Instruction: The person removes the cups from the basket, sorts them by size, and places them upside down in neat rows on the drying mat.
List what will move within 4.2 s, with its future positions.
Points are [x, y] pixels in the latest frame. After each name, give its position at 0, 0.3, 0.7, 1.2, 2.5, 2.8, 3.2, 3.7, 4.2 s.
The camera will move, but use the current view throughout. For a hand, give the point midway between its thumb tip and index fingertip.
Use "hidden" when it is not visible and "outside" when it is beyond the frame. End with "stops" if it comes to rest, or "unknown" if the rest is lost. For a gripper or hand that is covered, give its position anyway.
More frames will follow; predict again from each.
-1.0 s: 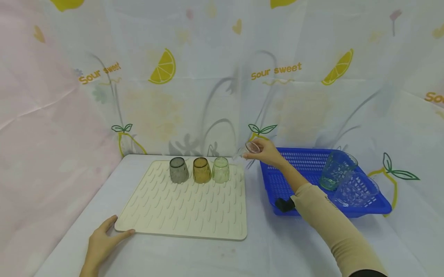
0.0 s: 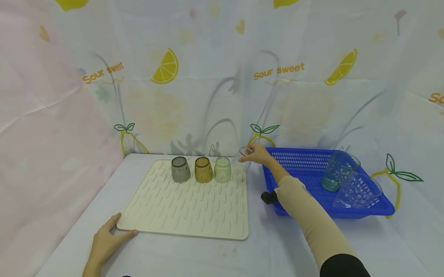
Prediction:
small clear glass: [241, 161] [241, 164] [240, 167] stops
right hand: [239, 154] [239, 155] [237, 159] [234, 163] [236, 162] [237, 161] [237, 155] [246, 156] [263, 164]

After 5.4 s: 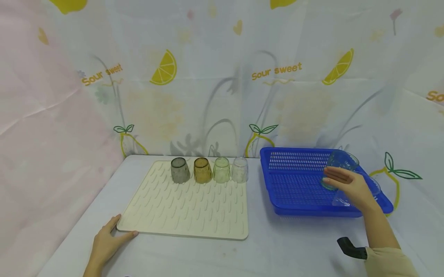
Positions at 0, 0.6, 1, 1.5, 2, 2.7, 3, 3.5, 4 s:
tall clear glass: [357, 190] [357, 190] [357, 190] [355, 190] [357, 189] [349, 176] [337, 171] [312, 167] [286, 166]
right hand: [324, 174] [352, 175] [370, 180] [362, 183] [364, 184] [358, 165] [349, 159] [319, 154] [288, 153]

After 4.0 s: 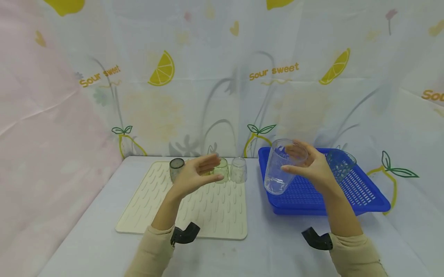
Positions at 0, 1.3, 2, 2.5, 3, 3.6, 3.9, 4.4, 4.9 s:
tall clear glass: [284, 165] [238, 181] [234, 179] [232, 179] [242, 179] [236, 187] [239, 189] [237, 187] [235, 184]
left hand: [216, 166] [238, 170] [234, 167] [226, 168] [215, 176] [219, 197] [209, 203] [152, 209] [117, 222]
right hand: [285, 153] [235, 172] [231, 192] [232, 198] [254, 182] [253, 172] [248, 174] [242, 172] [235, 171]

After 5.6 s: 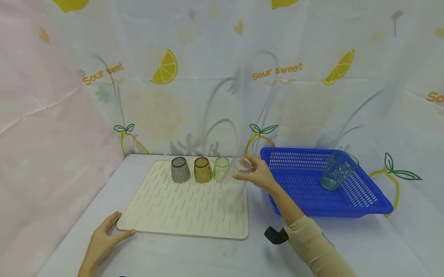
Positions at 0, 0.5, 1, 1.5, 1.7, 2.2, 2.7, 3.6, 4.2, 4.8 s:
right hand: [233, 167] [228, 171] [226, 173] [234, 175] [239, 175] [263, 172] [293, 171] [351, 168] [353, 164] [343, 160]

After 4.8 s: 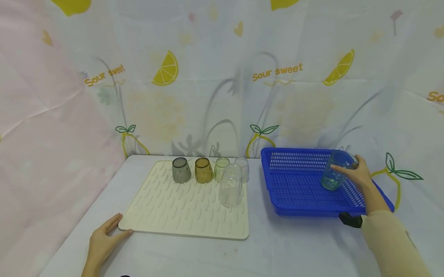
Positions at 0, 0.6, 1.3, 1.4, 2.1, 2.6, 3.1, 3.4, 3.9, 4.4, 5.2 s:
tall green glass: [339, 170] [331, 173] [317, 175] [315, 174] [298, 173] [278, 181] [254, 191] [247, 195] [242, 197] [240, 195] [235, 188]
left hand: [120, 224] [120, 224] [124, 218] [130, 214] [188, 191] [223, 183] [244, 187] [243, 189] [241, 190] [238, 184] [216, 183]
right hand: [344, 160] [334, 164] [319, 165] [317, 165] [296, 164] [275, 172] [252, 182] [249, 183] [244, 186] [231, 211] [251, 193]

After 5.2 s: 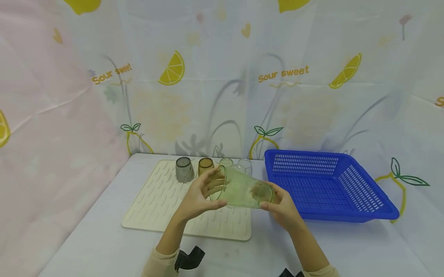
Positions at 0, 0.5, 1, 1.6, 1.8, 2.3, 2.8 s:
tall green glass: [240, 189] [245, 186] [238, 184] [213, 176] [209, 175] stops
left hand: [220, 183] [222, 194] [219, 195] [197, 191] [194, 192] [182, 199] [134, 222]
right hand: [255, 194] [261, 177] [251, 166] [213, 161] [207, 161] [201, 165] [200, 165]

